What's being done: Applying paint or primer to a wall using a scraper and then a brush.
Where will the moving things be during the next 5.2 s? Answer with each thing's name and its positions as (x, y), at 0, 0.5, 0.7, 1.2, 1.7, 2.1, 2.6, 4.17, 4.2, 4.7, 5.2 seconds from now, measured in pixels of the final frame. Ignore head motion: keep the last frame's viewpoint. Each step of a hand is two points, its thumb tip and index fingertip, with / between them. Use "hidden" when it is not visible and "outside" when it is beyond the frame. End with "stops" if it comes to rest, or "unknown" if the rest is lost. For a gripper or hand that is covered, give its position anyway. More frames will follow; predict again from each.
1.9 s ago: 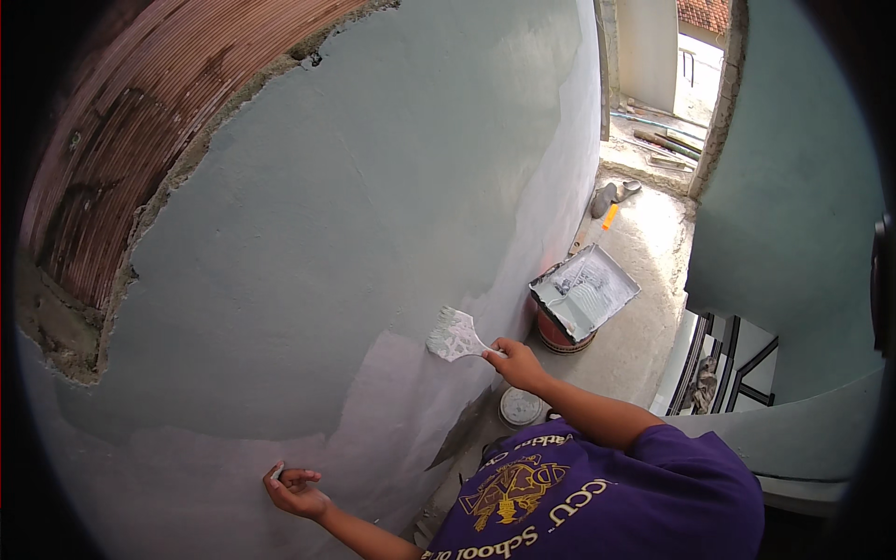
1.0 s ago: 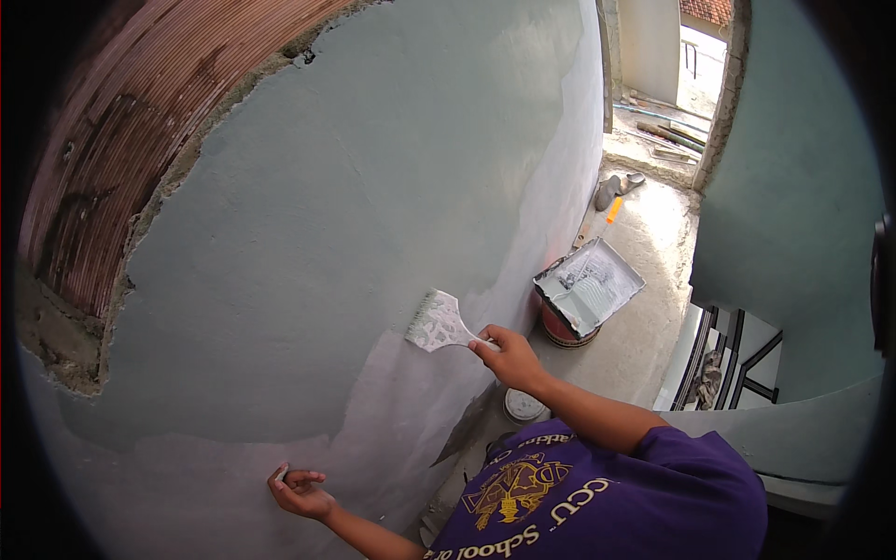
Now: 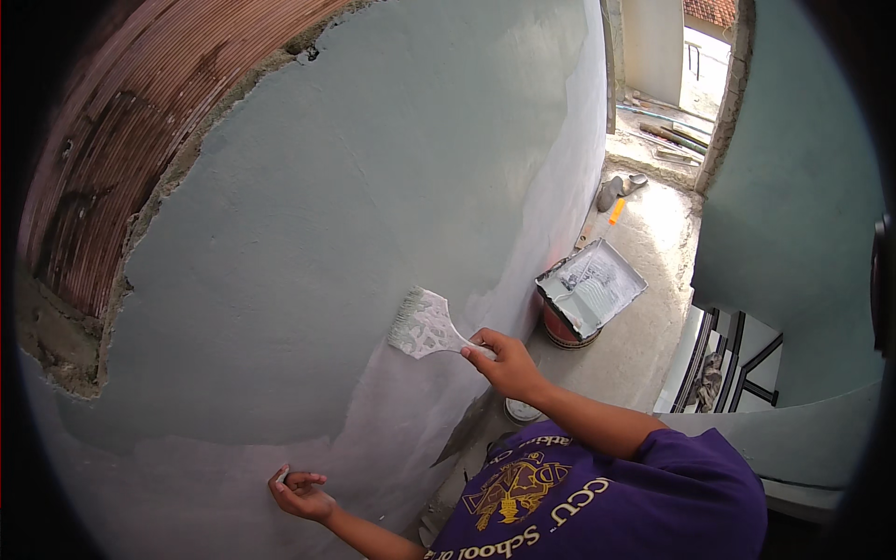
wide paint-stained brush: (428, 328) (460, 334) (476, 333) (426, 314) (496, 331) (474, 324) (499, 305) (472, 305) (460, 322) (505, 267) (507, 266)
right hand: (465, 350)/(472, 350) (490, 353)/(498, 351) (501, 349)/(510, 349) (467, 339)/(474, 345) (517, 344)/(526, 352) (504, 340)/(513, 345) (519, 323)/(526, 329) (504, 328)/(508, 333) (491, 345)/(496, 347) (527, 293)/(527, 305) (526, 293)/(529, 300)

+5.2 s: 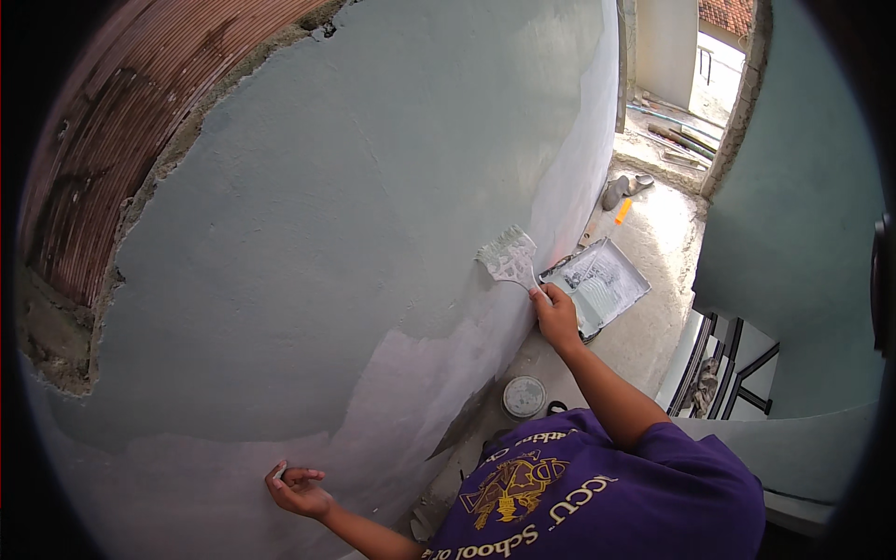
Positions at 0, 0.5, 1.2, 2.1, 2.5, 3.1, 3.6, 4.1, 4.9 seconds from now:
wide paint-stained brush: (514, 263) (517, 260) (550, 237) (477, 345) (529, 270) (508, 294) (493, 314) (478, 332) (470, 350)
right hand: (533, 291)/(534, 298) (537, 288)/(537, 298) (562, 265)/(559, 277) (507, 353)/(512, 362) (540, 295)/(540, 307) (525, 316)/(526, 328) (514, 338)/(518, 344) (502, 355)/(507, 357) (497, 365)/(504, 367)

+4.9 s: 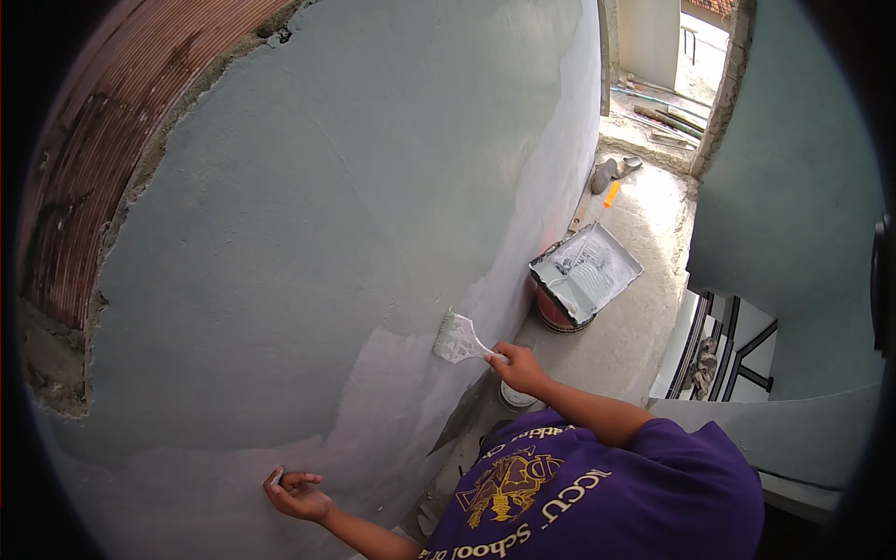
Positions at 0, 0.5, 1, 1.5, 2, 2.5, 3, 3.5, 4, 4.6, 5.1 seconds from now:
wide paint-stained brush: (462, 342) (461, 327) (472, 312) (477, 280) (480, 324) (456, 312) (418, 306) (486, 322) (471, 320) (505, 287) (511, 290)
right hand: (489, 356)/(497, 358) (489, 347)/(496, 349) (493, 343)/(501, 345) (508, 310)/(510, 322) (506, 338)/(513, 341) (486, 329)/(491, 338) (464, 330)/(468, 342) (512, 336)/(519, 345) (497, 332)/(504, 341) (526, 306)/(531, 317) (527, 303)/(533, 312)

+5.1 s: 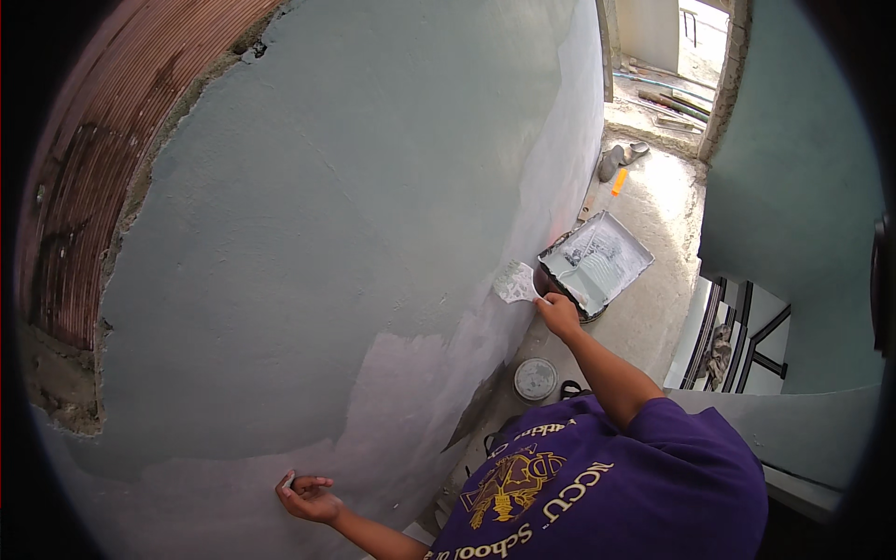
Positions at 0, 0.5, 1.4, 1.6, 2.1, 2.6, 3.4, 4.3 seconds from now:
wide paint-stained brush: (519, 286) (504, 260) (522, 279) (506, 267) (511, 281) (510, 291) (500, 282) (503, 282)
right hand: (536, 299)/(543, 307) (526, 279)/(528, 295) (535, 291)/(543, 297) (529, 288)/(534, 296) (531, 296)/(539, 307) (529, 304)/(537, 311) stops

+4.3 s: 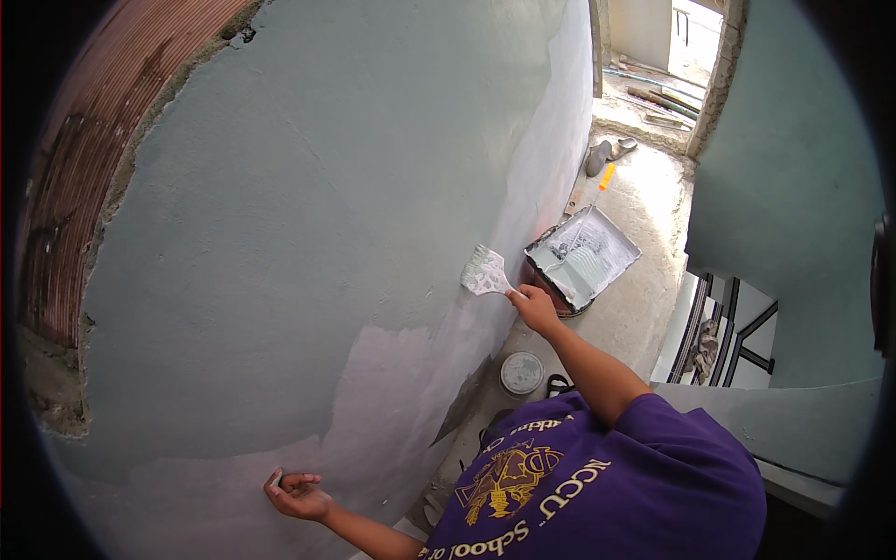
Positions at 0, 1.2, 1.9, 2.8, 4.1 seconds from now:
wide paint-stained brush: (490, 274) (480, 260) (558, 300) (582, 285) (591, 243)
white cigarette: (276, 479) (277, 480) (275, 481) (417, 451) (391, 438)
left hand: (269, 489)/(275, 470) (269, 491)/(275, 471) (265, 492)/(271, 471) (409, 450)/(423, 453) (389, 442)/(397, 437)
right hand: (510, 293)/(518, 303) (508, 284)/(511, 297) (567, 315)/(571, 322) (592, 300)/(597, 298) (602, 273)/(600, 276)

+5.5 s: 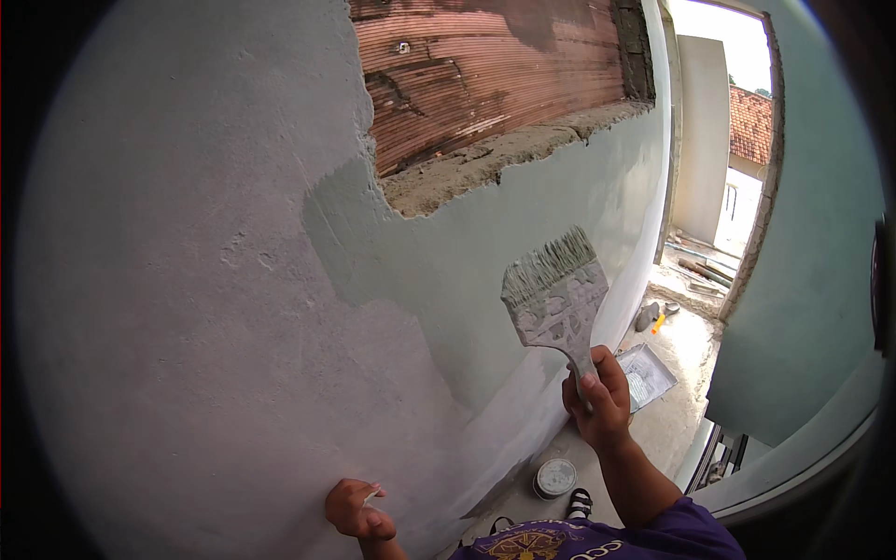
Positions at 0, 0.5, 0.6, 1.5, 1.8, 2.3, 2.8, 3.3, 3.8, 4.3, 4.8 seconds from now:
wide paint-stained brush: (560, 305) (452, 240) (444, 229) (444, 195) (427, 199) (459, 178) (454, 186) (441, 197) (446, 165) (450, 166) (468, 159)
left hand: (369, 516)/(370, 487) (386, 506)/(384, 485) (386, 503)/(384, 482) (389, 501)/(387, 482) (387, 500)/(385, 482) (388, 499)/(386, 480) (385, 498)/(383, 479) stops
right hand: (588, 374)/(578, 369) (498, 350)/(497, 321) (489, 341)/(488, 312) (487, 304)/(477, 284) (474, 301)/(464, 287) (506, 280)/(491, 267) (505, 293)/(489, 282) (502, 299)/(494, 284) (506, 268)/(500, 256) (518, 262)/(511, 250) (531, 256)/(523, 244)

